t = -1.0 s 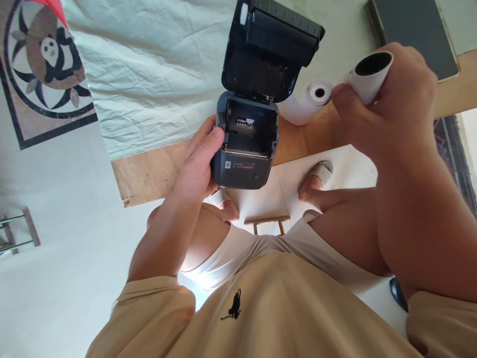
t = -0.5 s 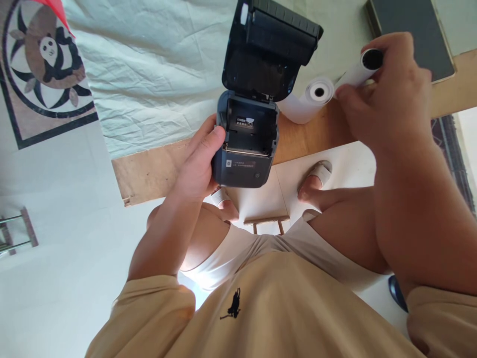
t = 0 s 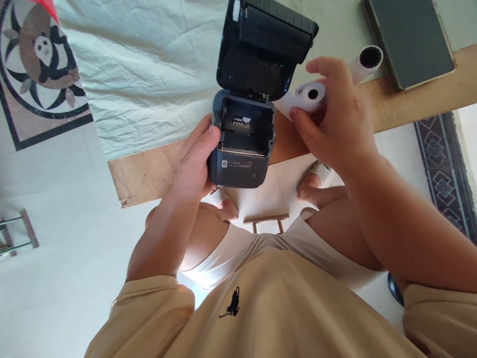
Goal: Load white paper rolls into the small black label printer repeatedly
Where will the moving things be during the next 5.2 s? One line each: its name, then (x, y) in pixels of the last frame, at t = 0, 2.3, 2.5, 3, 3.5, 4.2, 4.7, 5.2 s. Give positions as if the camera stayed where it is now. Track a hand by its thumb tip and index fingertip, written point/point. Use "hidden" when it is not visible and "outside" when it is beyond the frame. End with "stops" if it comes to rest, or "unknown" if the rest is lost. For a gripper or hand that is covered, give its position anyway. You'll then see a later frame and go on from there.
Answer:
thick white paper roll with narrow core: (306, 99) hidden (260, 114) (260, 120) (257, 135) (259, 123) (257, 125) (251, 137)
left hand: (212, 119)/(235, 119) (213, 121)/(237, 121) (213, 121)/(237, 122) (220, 125)/(240, 123) (220, 131)/(236, 132) (229, 135)/(236, 119) (232, 140)/(236, 122) (229, 135)/(236, 126)

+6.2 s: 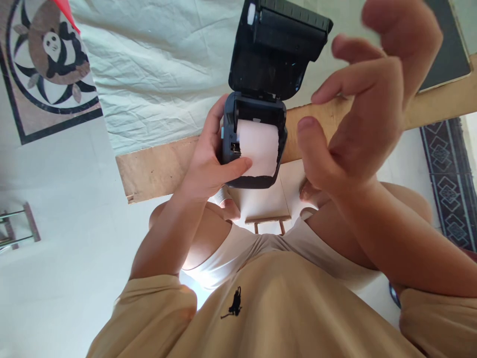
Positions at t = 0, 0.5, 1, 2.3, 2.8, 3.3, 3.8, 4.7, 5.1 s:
black label printer: (255, 121) (257, 134) (255, 134) (252, 133) (260, 125) (262, 125) (260, 123) (229, 100) (231, 98)
thick white paper roll with narrow core: (257, 144) (260, 165) (258, 162) (251, 161) (255, 147) (260, 145) (265, 142) (316, 132) (305, 138)
left hand: (253, 164)/(236, 98) (250, 156)/(240, 99) (237, 130)/(242, 104) (215, 108)/(234, 97) (231, 117)/(238, 95) (240, 131)/(253, 102) (237, 126)/(251, 104) (212, 102)/(222, 92) (200, 131)/(191, 97)
right hand: (303, 126)/(306, 107) (277, 139)/(280, 106) (263, 145)/(264, 104) (259, 158)/(260, 93) (288, 117)/(304, 100) (270, 124)/(276, 130) (270, 150)/(265, 118) (311, 139)/(307, 136) (308, 154)/(291, 132)

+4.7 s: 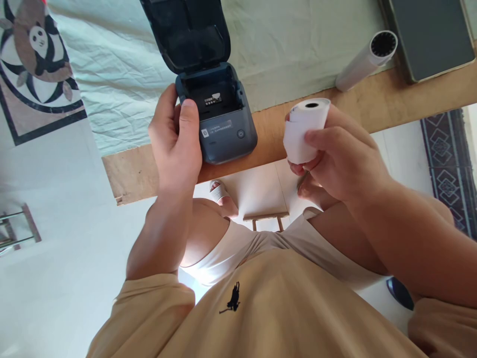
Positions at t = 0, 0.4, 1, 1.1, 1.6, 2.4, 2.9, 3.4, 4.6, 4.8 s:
thick white paper roll with narrow core: (306, 129) (294, 136) (261, 177) (260, 178) (254, 167) (240, 160) (227, 152) (228, 158) (277, 168) (276, 162)
left hand: (192, 98)/(204, 87) (179, 130)/(169, 93) (269, 214)/(273, 139) (267, 219)/(266, 139) (270, 221)/(249, 128) (263, 209)/(235, 126) (246, 201)/(217, 119) (263, 214)/(265, 161) (273, 188)/(272, 155) (271, 183)/(268, 151)
right hand: (300, 136)/(297, 134) (297, 152)/(279, 130) (263, 196)/(237, 190) (264, 195)/(234, 189) (269, 169)/(263, 128) (305, 145)/(299, 118) (331, 136)/(330, 102) (296, 157)/(294, 140) (274, 181)/(268, 153) (272, 183)/(271, 147)

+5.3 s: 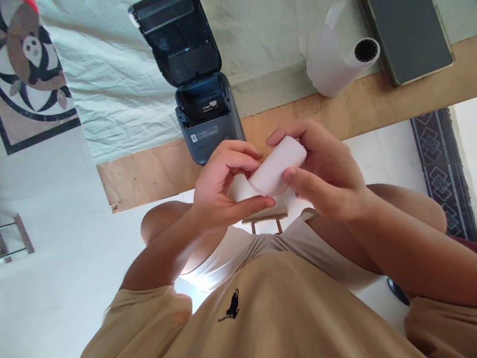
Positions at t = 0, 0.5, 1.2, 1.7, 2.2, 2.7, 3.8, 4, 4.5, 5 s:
black label printer: (204, 100) (204, 100) (204, 100) (204, 100) (204, 100) (204, 100) (204, 100) (204, 100) (205, 103) (201, 111)
thick white paper roll with narrow core: (277, 167) (266, 187) (263, 188) (264, 176) (261, 177) (260, 177) (282, 151) (276, 121) (228, 67) (224, 75)
left hand: (273, 210)/(267, 165) (283, 235)/(279, 160) (302, 225)/(284, 161) (264, 202)/(257, 161) (261, 197)/(264, 151) (253, 194)/(252, 148) (167, 143)/(180, 150) (167, 105)/(160, 100) unknown
right hand: (280, 175)/(269, 150) (272, 187)/(259, 144) (266, 197)/(256, 173) (263, 197)/(267, 168) (261, 199)/(257, 164) (258, 189)/(255, 166) (276, 165)/(276, 151) (272, 137)/(268, 121) (231, 85)/(228, 68) (227, 94)/(225, 69)

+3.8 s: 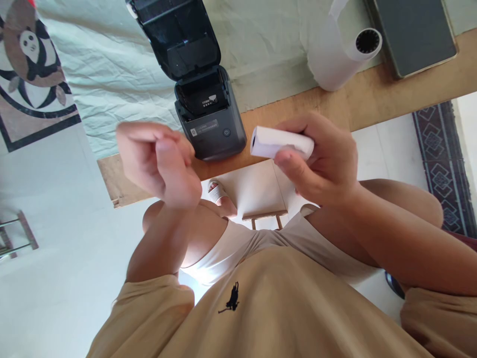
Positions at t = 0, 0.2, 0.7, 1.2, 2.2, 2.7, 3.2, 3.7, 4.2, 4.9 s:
black label printer: (204, 94) (204, 94) (206, 96) (204, 103) (261, 92) (257, 93) (258, 97) stops
thick white paper roll with narrow core: (282, 144) (275, 114) (228, 58) (223, 67) (278, 60) (264, 79) (264, 87) (257, 97) (256, 102) (261, 121)
left hand: (167, 135)/(180, 143) (166, 99)/(159, 94) unknown
right hand: (275, 157)/(276, 145) (272, 131)/(268, 115) (230, 77)/(228, 61) (226, 87)/(224, 61) (282, 87)/(274, 44) (271, 98)/(271, 75) (277, 103)/(270, 80) (270, 98)/(264, 80) (292, 94)/(275, 85) (305, 114)/(310, 71)

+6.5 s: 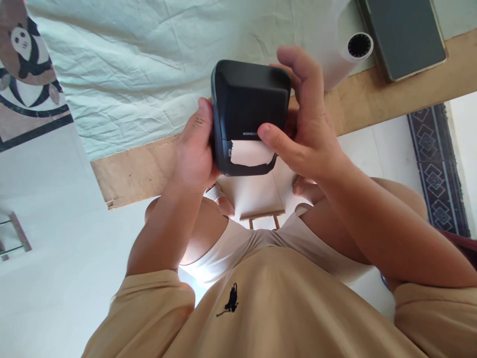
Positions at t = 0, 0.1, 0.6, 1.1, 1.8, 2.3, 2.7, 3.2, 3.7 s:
black label printer: (250, 116) (249, 116) (249, 116) (255, 112) (261, 111) (243, 98) (231, 97) (231, 100) (230, 101)
thick white paper roll with narrow core: (252, 153) (251, 153) (247, 154) (252, 146) (261, 134) (345, 48) (304, 87) (283, 80) (272, 78)
left hand: (200, 98)/(239, 102) (196, 99)/(237, 99) (202, 97)/(231, 112) (212, 70)/(257, 82) (240, 114)/(254, 120) (211, 89)/(231, 102) (203, 91)/(220, 89) (199, 92)/(219, 94) (201, 93)/(221, 83)

